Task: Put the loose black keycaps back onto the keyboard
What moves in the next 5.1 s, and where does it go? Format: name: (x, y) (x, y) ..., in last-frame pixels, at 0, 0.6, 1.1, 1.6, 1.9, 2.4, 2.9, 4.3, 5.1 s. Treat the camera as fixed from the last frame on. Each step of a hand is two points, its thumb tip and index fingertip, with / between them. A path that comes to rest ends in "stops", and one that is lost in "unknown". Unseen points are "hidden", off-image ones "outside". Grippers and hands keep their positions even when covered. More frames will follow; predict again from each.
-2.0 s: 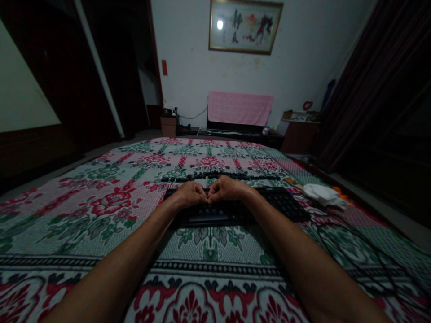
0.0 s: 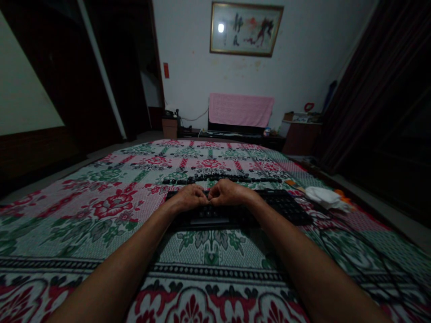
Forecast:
left hand: (208, 203)/(207, 206) (206, 197)/(206, 200) (206, 191)/(206, 194) (207, 190)/(204, 194) (208, 193)/(205, 195) (205, 192)/(202, 194) (203, 190)/(200, 193) (202, 192)/(199, 197) (203, 194)/(202, 195)
right hand: (214, 203)/(212, 204) (214, 193)/(212, 196) (210, 188)/(204, 187) (209, 192)/(204, 190) (210, 193)/(205, 190) (208, 193)/(205, 189) (207, 191)/(206, 187) (207, 194)/(204, 192) (207, 194)/(205, 191)

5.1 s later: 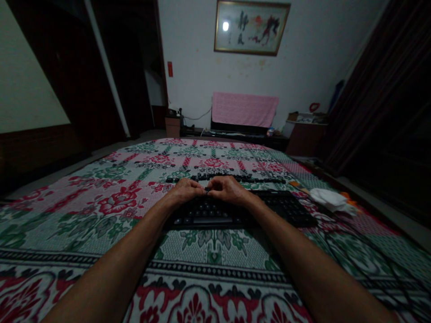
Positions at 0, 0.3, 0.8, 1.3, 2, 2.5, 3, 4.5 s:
black keycap: (206, 191) (206, 191) (207, 189) (207, 188) (207, 190) (207, 192) (216, 191) (213, 198)
left hand: (206, 193)/(205, 194) (206, 193)/(204, 197) (206, 191)/(205, 193) (205, 190)/(204, 194) (206, 192)/(205, 195) (205, 193)/(204, 196) (205, 190)/(206, 190) (204, 203)/(210, 199)
right hand: (210, 194)/(208, 190) (211, 195)/(203, 190) (212, 191)/(208, 188) (210, 193)/(205, 186) (211, 194)/(205, 190) (212, 193)/(208, 189) (218, 193)/(215, 192) (214, 202)/(213, 200)

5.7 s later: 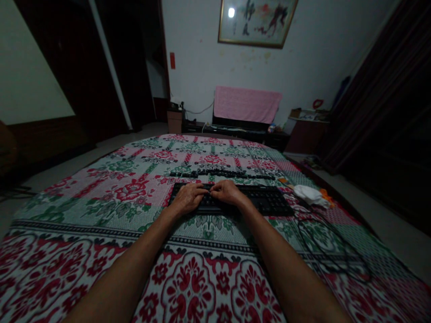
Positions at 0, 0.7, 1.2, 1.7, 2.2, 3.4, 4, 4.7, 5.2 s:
black keycap: hidden hidden hidden hidden hidden (196, 175) (196, 177) (205, 190) (205, 191)
left hand: (202, 195)/(207, 192) (202, 195)/(207, 192) (201, 196)/(208, 192) (201, 197)/(209, 193) (201, 194)/(207, 192) (183, 185)/(187, 185) (183, 185)/(187, 184) stops
right hand: (212, 193)/(210, 195) (211, 193)/(209, 194) (211, 193)/(209, 194) (211, 193)/(210, 193) (213, 191)/(209, 192) (200, 177)/(195, 173) (198, 178)/(198, 179) (207, 194)/(206, 195) (206, 193)/(207, 197)

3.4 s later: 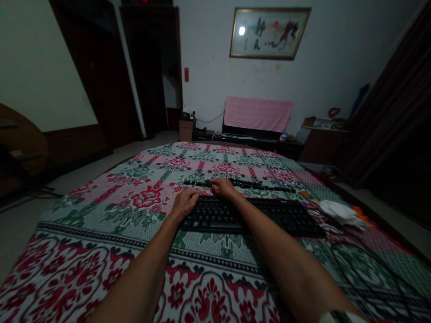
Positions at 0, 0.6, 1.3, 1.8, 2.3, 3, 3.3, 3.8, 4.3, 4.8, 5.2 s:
black keycap: (211, 184) (211, 186) (221, 201) (221, 202) (220, 203) stops
left hand: (198, 194)/(201, 194) (198, 194)/(201, 193) (198, 195)/(202, 194) (201, 195)/(205, 192) (213, 202)/(214, 203) (217, 205)/(216, 205) stops
right hand: (214, 186)/(209, 182) (213, 188)/(212, 188) (224, 206)/(223, 207) (222, 205)/(223, 209) (223, 205)/(226, 210) (222, 204)/(223, 208) (222, 205)/(224, 210) (222, 204)/(223, 207) (225, 208)/(220, 207) stops

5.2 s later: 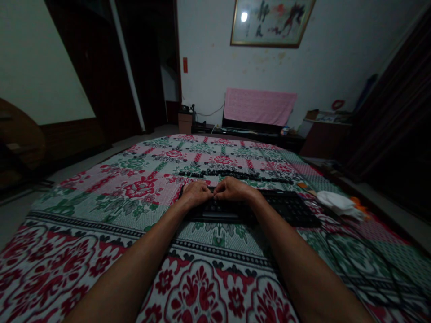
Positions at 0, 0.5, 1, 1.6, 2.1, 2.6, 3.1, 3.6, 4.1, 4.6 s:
black keycap: hidden hidden hidden hidden hidden (202, 176) (205, 182) stops
left hand: (211, 195)/(210, 197) (209, 195)/(209, 197) (210, 194)/(210, 197) (201, 175)/(201, 172) (202, 176)/(200, 176) (200, 175)/(199, 177) (205, 181)/(204, 185) (206, 185)/(206, 184) stops
right hand: (218, 198)/(214, 198) (217, 195)/(216, 198) (228, 190)/(226, 188) (231, 189)/(227, 190) (231, 189)/(226, 190) (230, 190)/(227, 191) (230, 190)/(226, 190) (230, 190)/(226, 189) (230, 190)/(226, 188) (236, 187)/(230, 189)

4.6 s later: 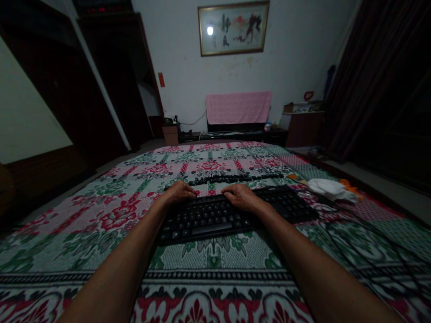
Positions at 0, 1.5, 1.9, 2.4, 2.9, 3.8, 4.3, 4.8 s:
black keycap: (196, 195) (196, 196) (196, 197) (194, 203) (197, 208) stops
left hand: (195, 196)/(195, 198) (196, 200)/(193, 202) (196, 202)/(191, 205) (193, 207)/(194, 207) (196, 211)/(196, 210) (200, 206)/(195, 211) stops
right hand: (226, 193)/(220, 195) (232, 189)/(228, 190) (227, 192)/(226, 194) stops

